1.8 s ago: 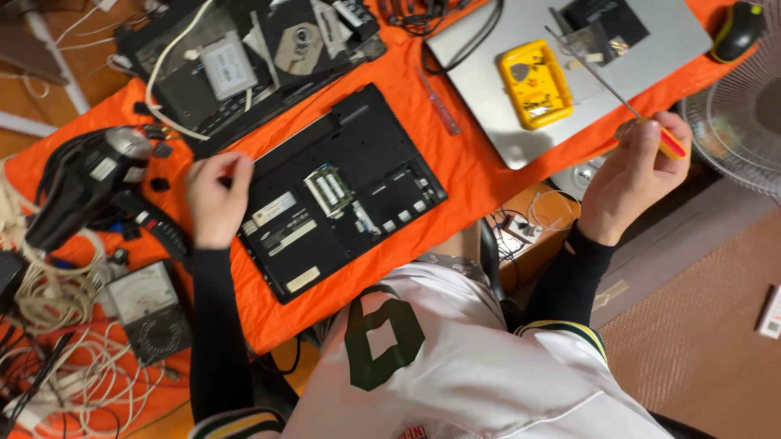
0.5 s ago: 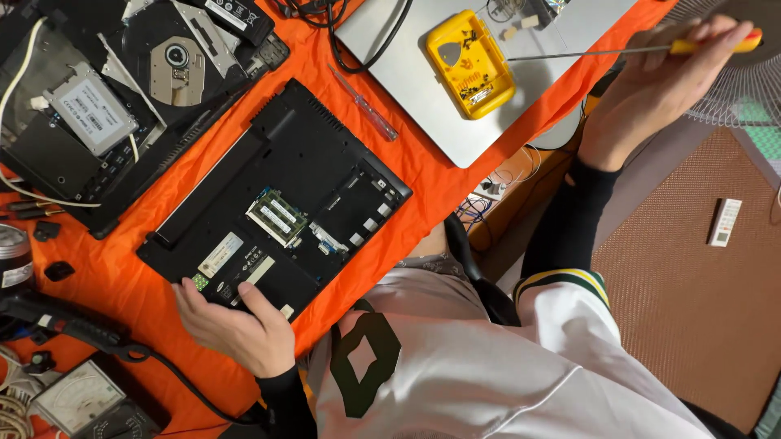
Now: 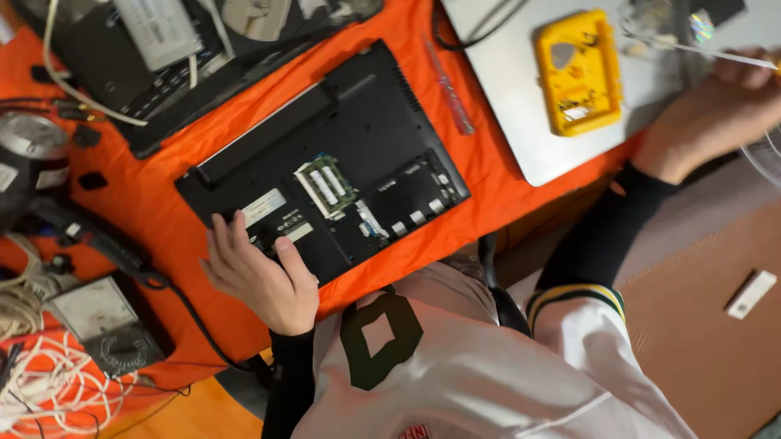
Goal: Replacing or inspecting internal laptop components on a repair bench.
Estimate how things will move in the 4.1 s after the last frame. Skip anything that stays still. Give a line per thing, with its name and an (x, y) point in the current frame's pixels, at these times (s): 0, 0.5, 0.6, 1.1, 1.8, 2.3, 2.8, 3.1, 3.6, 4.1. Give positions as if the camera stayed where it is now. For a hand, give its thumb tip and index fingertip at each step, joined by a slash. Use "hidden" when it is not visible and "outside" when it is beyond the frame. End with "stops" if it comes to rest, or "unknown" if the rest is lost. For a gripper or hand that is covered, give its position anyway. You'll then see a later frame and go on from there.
yellow and red handled screwdriver: (738, 59) (692, 14) (686, 14) (688, 20) (629, 163) (480, 142) (482, 122) stops
metal drive caddy bracket: (104, 61) (104, 61) (104, 61) (104, 61) (104, 61) (104, 61) (104, 61) (104, 61) (104, 61) (70, 13)
left hand: (282, 236)/(238, 211) (284, 225)/(247, 202) (288, 224)/(250, 201) (358, 264)/(286, 200) (365, 274)/(299, 208) (366, 274)/(300, 209) (302, 207)/(246, 140) (126, 96)/(103, 72) (138, 99)/(103, 68) (151, 44)/(95, 30)
right hand: outside/(778, 60) (735, 64)/(716, 87) (730, 63)/(706, 81) (766, 64)/(729, 66) (639, 148)/(629, 151) (489, 158)/(484, 146) (480, 160)/(480, 149) (463, 147)/(459, 134) (309, 65)/(298, 54) (310, 73)/(294, 62)

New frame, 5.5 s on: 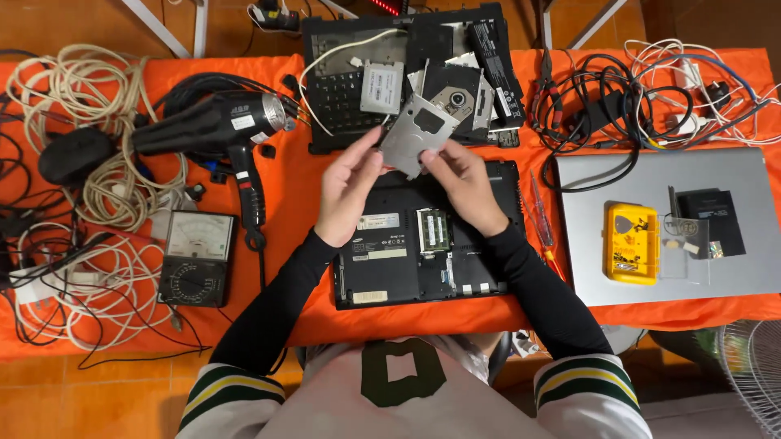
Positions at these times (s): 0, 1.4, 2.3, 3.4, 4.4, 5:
metal drive caddy bracket: (416, 135) (406, 157) (400, 173) (299, 108) (378, 150) (392, 154)
silver 2.5-inch drive with label: (382, 88) (382, 88) (382, 88) (382, 77) (445, 144) (460, 141)
left hand: (377, 159)/(378, 129) (364, 171)/(387, 144) (394, 213)/(396, 135) (322, 129)/(272, 89) (341, 136)/(361, 102) (395, 170)/(395, 120)
right hand: (426, 158)/(416, 150) (439, 162)/(440, 169) (429, 178)/(432, 189) (362, 96)/(402, 78) (441, 173)/(457, 123) (456, 173)/(475, 114)

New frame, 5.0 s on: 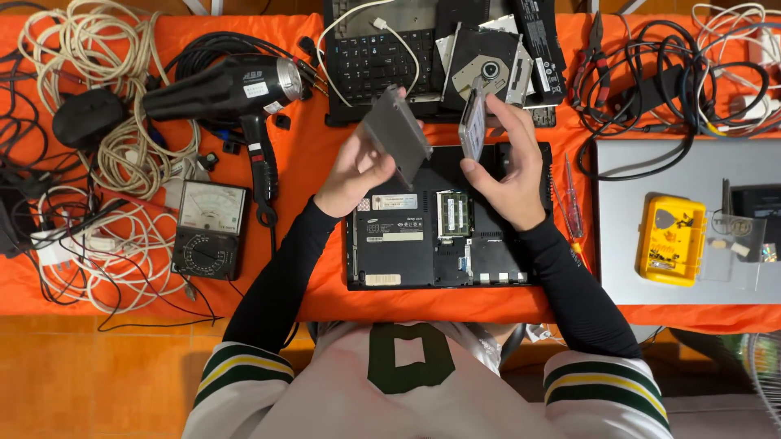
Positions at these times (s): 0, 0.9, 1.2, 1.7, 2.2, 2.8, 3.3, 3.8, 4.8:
metal drive caddy bracket: (397, 135) (447, 148) (437, 153) (415, 150) (409, 151) (412, 156) (413, 162) (401, 156) (400, 179)
silver 2.5-inch drive with label: (472, 124) (458, 146) (449, 149) (438, 152) (430, 160) (427, 165) (422, 171) (416, 188) (417, 188)
left hand: (393, 160)/(399, 100) (424, 188)/(447, 151) (430, 190)/(437, 162) (425, 193)/(410, 106) (418, 190)/(410, 112) (418, 198)/(413, 123) (418, 199)/(416, 133) (398, 157)/(414, 137) (394, 169)/(421, 162)
right hand: (462, 163)/(490, 98) (447, 177)/(451, 125) (439, 188)/(451, 120) (436, 193)/(441, 129) (432, 201)/(435, 138) (429, 208)/(432, 145) (424, 213)/(428, 149) (418, 229)/(420, 150) (413, 234)/(426, 143)

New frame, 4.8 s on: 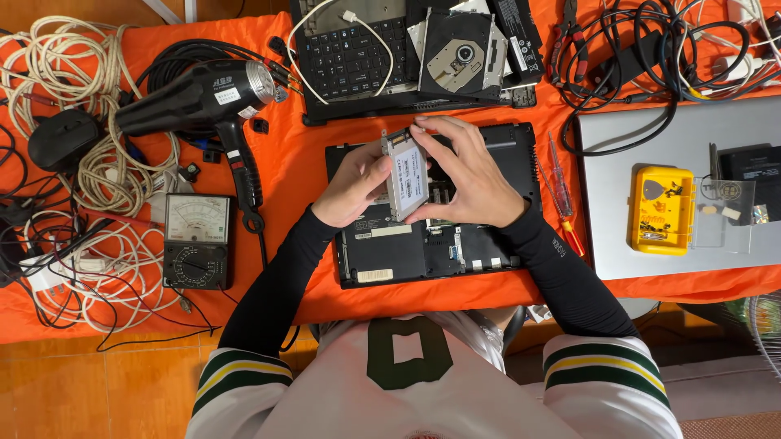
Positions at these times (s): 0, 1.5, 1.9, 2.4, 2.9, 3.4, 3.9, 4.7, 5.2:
metal drive caddy bracket: (392, 168) (412, 178) (412, 183) (411, 181) (413, 181) (434, 174) (388, 173) (414, 174) (414, 174)
silver 2.5-inch drive with label: (409, 178) (418, 180) (415, 184) (414, 182) (415, 182) (438, 176) (397, 173) (417, 175) (417, 175)
left hand: (384, 159)/(413, 147) (417, 183)/(426, 156) (418, 185)/(422, 148) (419, 182)/(414, 144) (420, 180)/(413, 143) (436, 178)/(440, 147) (380, 172)/(378, 141) (421, 172)/(418, 134) (420, 174)/(418, 135)
right hand: (409, 225)/(415, 130) (412, 223)/(410, 133) (410, 225)/(410, 137) (408, 222)/(409, 137) (410, 221)/(410, 136) (431, 224)/(445, 135) (467, 232)/(497, 153) (412, 216)/(413, 128) (412, 219)/(412, 131)

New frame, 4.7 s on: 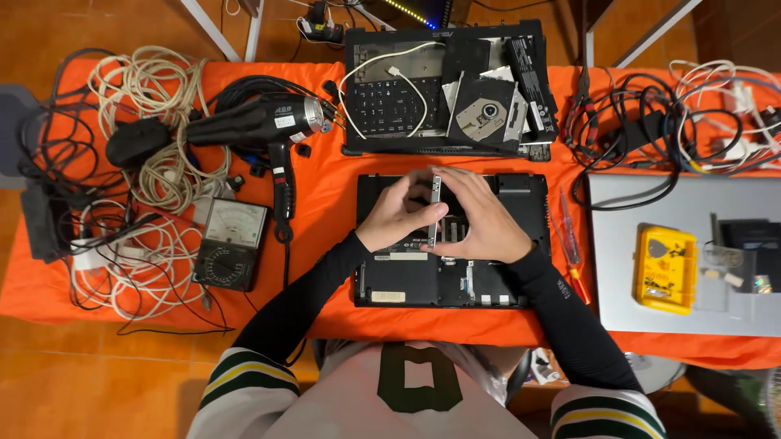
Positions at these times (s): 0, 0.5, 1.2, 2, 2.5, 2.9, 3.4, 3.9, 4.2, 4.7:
yellow and red handled screwdriver: (570, 260) (570, 260) (570, 260) (570, 260) (570, 260) (570, 260) (597, 251) (658, 273) outside outside
metal drive caddy bracket: (434, 211) (435, 211) (434, 210) (436, 211) (433, 211) (423, 197) (425, 186) (421, 185) stops
silver 2.5-inch drive with label: (437, 212) (437, 212) (436, 212) (438, 212) (435, 212) (427, 198) (430, 190) (426, 188) stops
left hand: (441, 210)/(441, 179) (440, 211)/(440, 179) (441, 208)/(440, 178) (441, 211)/(436, 176) (439, 208)/(434, 179) (435, 197)/(437, 173) (435, 183)/(434, 164) stops
right hand: (429, 249)/(437, 170) (429, 252)/(437, 173) (427, 253)/(437, 165) (428, 250)/(436, 171) (426, 255)/(438, 162) (446, 253)/(473, 149) (602, 261)/(613, 254) (670, 291)/(682, 286) outside outside

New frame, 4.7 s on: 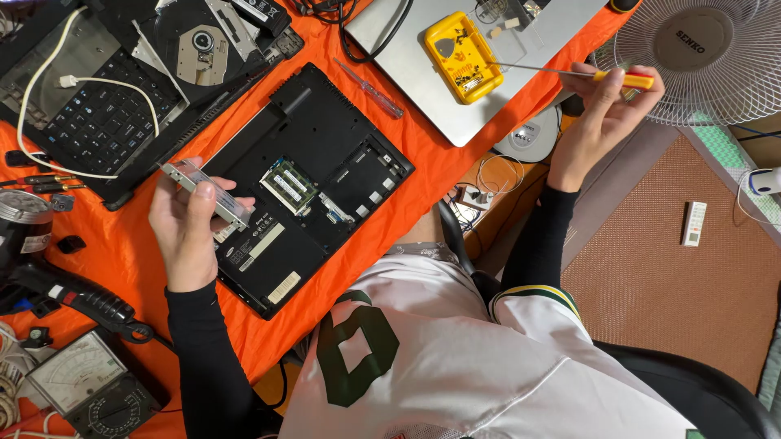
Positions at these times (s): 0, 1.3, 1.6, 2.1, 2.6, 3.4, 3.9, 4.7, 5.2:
yellow and red handled screwdriver: (583, 74) (583, 82) (581, 82) (581, 81) (582, 80) outside outside outside (215, 68)
metal drive caddy bracket: (204, 196) (213, 194) (213, 195) (213, 195) (212, 194) (238, 188) stops
silver 2.5-inch drive with label: (212, 194) (221, 193) (220, 193) (220, 193) (220, 193) (241, 187) (236, 195) stops
left hand: (205, 184)/(199, 159) (215, 185)/(209, 160) (215, 186)/(208, 160) (215, 185)/(209, 160) (214, 184)/(208, 159) (233, 183)/(223, 159) (226, 194)/(219, 166) (230, 192)/(221, 167) (231, 189)/(225, 166)
right hand: (619, 76)/(630, 67) (616, 85)/(624, 78) (616, 84)/(624, 77) (616, 85)/(622, 76) (615, 84)/(624, 75) outside outside (232, 1)/outside (142, 90)/(151, 31)

